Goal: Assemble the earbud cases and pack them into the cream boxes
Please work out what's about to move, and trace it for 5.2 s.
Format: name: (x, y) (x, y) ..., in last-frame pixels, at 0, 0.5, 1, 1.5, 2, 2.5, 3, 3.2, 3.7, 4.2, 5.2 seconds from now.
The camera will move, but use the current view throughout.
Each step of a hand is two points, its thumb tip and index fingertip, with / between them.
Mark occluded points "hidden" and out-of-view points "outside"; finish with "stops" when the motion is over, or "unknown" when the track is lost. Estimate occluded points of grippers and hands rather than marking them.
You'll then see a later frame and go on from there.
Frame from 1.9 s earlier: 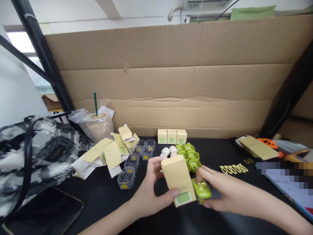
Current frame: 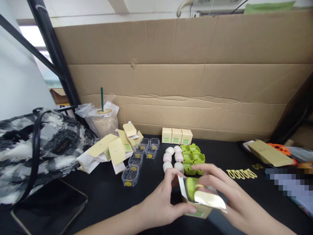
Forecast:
cream box with green label: (198, 204) (197, 201) (198, 196) (197, 196) (197, 197) (196, 198) (210, 132) (204, 134) (197, 137) stops
green case lid: (200, 166) (200, 166) (200, 166) (200, 166) (200, 166) (200, 166) (200, 166) (200, 166) (200, 166) (200, 166) (188, 190)
left hand: (194, 213)/(183, 182) (193, 213)/(187, 180) (194, 208)/(192, 185) (192, 208)/(185, 176) (192, 206)/(190, 180) (190, 207)/(189, 185) (185, 201)/(185, 176) (184, 199)/(184, 175) (185, 199)/(185, 177) (184, 201)/(189, 188) (189, 182)/(197, 192)
right hand: (203, 192)/(198, 195) (201, 192)/(195, 186) (205, 191)/(196, 179) (194, 175)/(189, 180) (195, 176)/(189, 174) (197, 211)/(188, 186) (212, 136)/(211, 126) (202, 133)/(201, 129) (195, 136)/(193, 131) (220, 137)/(218, 136) (200, 203)/(197, 207)

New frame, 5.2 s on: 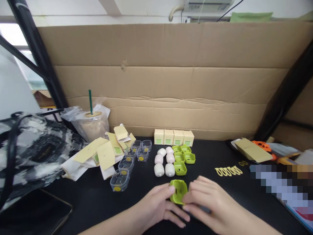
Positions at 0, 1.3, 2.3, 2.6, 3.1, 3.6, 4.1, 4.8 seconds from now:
green case lid: (179, 191) (182, 191) (182, 192) (183, 191) (181, 192) (185, 206) (185, 208) (184, 202)
pale yellow loop strap: hidden (188, 190) (187, 192) (189, 190) (180, 191) (176, 193) (173, 195) (173, 190)
left hand: (177, 183)/(187, 193) (182, 193)/(186, 182) (183, 198)/(186, 182) (182, 196)/(184, 183) (184, 194)/(178, 192) (183, 206)/(177, 201) (181, 200)/(175, 205) (176, 193)/(176, 195)
right hand: (188, 204)/(186, 208) (186, 189)/(186, 194) (185, 192)/(186, 200) (188, 189)/(188, 198) (189, 201)/(183, 176) (187, 217)/(181, 192) (186, 218)/(181, 195) (190, 207)/(181, 192)

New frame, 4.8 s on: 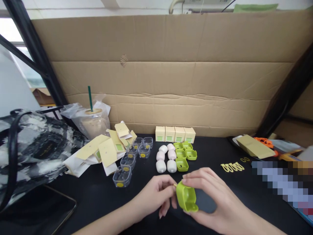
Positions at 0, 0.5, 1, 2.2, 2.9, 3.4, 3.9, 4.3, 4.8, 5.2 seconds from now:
green case lid: (186, 197) (185, 201) (185, 211) (172, 197) (177, 204) (180, 209) (174, 195) (176, 194) (184, 201) (193, 186)
pale yellow loop strap: (175, 185) hidden hidden hidden hidden hidden hidden hidden hidden (203, 185)
white rounded earbud pod: (172, 166) (172, 166) (171, 167) (179, 198) (183, 201) (183, 204) (174, 195) (176, 196) (182, 200) (184, 186)
clear case base with yellow sticker: (122, 177) (122, 177) (122, 177) (122, 177) (122, 177) (122, 177) (122, 177) (122, 177) (122, 177) (131, 181)
left hand: (178, 188)/(178, 190) (187, 200)/(192, 197) (184, 211)/(190, 207) (172, 190)/(186, 194) (173, 193)/(186, 198) (175, 195)/(181, 201) (186, 194)/(180, 193) (191, 211)/(181, 195) (192, 214)/(186, 185) (155, 183)/(148, 178)
right hand: (192, 202)/(184, 187) (197, 195)/(176, 170) (175, 172)/(169, 164) (180, 207)/(171, 191) (180, 204)/(172, 194) (180, 208)/(172, 196) (187, 201)/(182, 199) (191, 203)/(184, 200) (187, 215)/(182, 191) (191, 200)/(186, 176)

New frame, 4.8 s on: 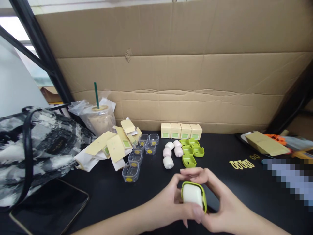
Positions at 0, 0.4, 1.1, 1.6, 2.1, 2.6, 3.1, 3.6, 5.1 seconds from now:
green case lid: (195, 196) (203, 182) (204, 171) (194, 173) (192, 183) (190, 185) (187, 183) (188, 183) hidden
pale yellow loop strap: hidden (214, 181) (216, 170) (203, 168) (194, 177) (191, 181) (188, 181) (189, 180) hidden
white rounded earbud pod: (192, 195) (194, 182) (197, 171) (187, 178) hidden hidden hidden hidden hidden
clear case base with yellow sticker: (131, 172) (139, 177) (157, 185) (188, 189) (188, 193) (186, 193) (189, 194) (189, 194) hidden
cream box with green label: (266, 144) (266, 144) (266, 144) (266, 144) (266, 144) (266, 144) (266, 144) (259, 138) (187, 173)
left hand: (206, 210)/(195, 181) (165, 178)/(157, 174) (152, 195)/(155, 200) (193, 205)/(187, 174) (194, 206)/(189, 175) (193, 207)/(187, 174) (186, 202)/(187, 174) (185, 201)/(189, 179) (176, 173)/(174, 157)
right hand: (197, 210)/(193, 187) (202, 196)/(197, 172) (201, 180)/(199, 157) (199, 184)/(194, 161) (198, 194)/(185, 176) (193, 198)/(185, 182) (206, 166)/(199, 151) (254, 135)/(258, 131) (203, 166)/(190, 175)

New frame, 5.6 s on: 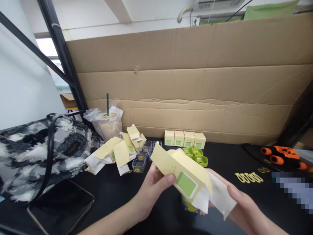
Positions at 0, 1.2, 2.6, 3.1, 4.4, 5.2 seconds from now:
green case lid: hidden (198, 194) (198, 194) (198, 194) (198, 194) (206, 189)
clear case base with yellow sticker: (189, 206) (189, 206) (189, 206) (189, 206) (189, 206) (205, 198)
cream box with green label: (188, 178) (179, 174) (189, 173) (190, 175) (182, 175) (190, 207)
left hand: (174, 175)/(173, 161) (164, 159)/(169, 156) (181, 190)/(177, 160) (184, 193)/(181, 164) (180, 180)/(172, 160) outside/(187, 195)
right hand: (224, 180)/(194, 178) (209, 178)/(201, 158) (209, 206)/(194, 204) (207, 205)/(196, 201) (216, 208)/(203, 205) (214, 199)/(204, 185)

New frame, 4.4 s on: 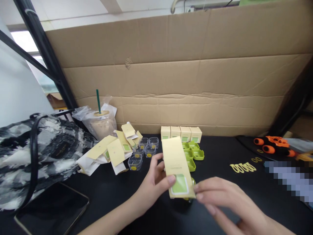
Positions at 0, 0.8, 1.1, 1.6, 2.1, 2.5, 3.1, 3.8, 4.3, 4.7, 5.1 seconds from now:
green case lid: (193, 185) (203, 183) (201, 163) (196, 184) (197, 192) (197, 196) (191, 195) hidden hidden hidden hidden
pale yellow loop strap: hidden (202, 180) (205, 163) (202, 182) (198, 187) (198, 191) (194, 195) hidden hidden hidden hidden
clear case base with yellow sticker: (188, 198) (202, 192) (191, 162) (185, 187) (196, 201) (197, 206) hidden hidden hidden hidden hidden
cream box with green label: (178, 171) (186, 202) (192, 203) (195, 203) (194, 207) (195, 209) (195, 205) (195, 204) (193, 198) (192, 200) (197, 189)
left hand: (176, 177)/(168, 156) (187, 231)/(184, 191) (190, 230)/(189, 190) (192, 217)/(181, 184) (192, 218)/(182, 183) (191, 217)/(182, 182) (192, 219)/(183, 182) (193, 222)/(190, 188) (187, 216)/(179, 182) (188, 217)/(186, 184) (188, 217)/(179, 172)
right hand: (212, 202)/(199, 201) (210, 192)/(200, 179) (201, 172)/(198, 156) (198, 199)/(192, 173) (205, 205)/(192, 188) (203, 203)/(193, 190) (197, 196)/(194, 200) (212, 216)/(193, 189) (196, 181)/(191, 184) (194, 198)/(188, 188) (202, 194)/(195, 175)

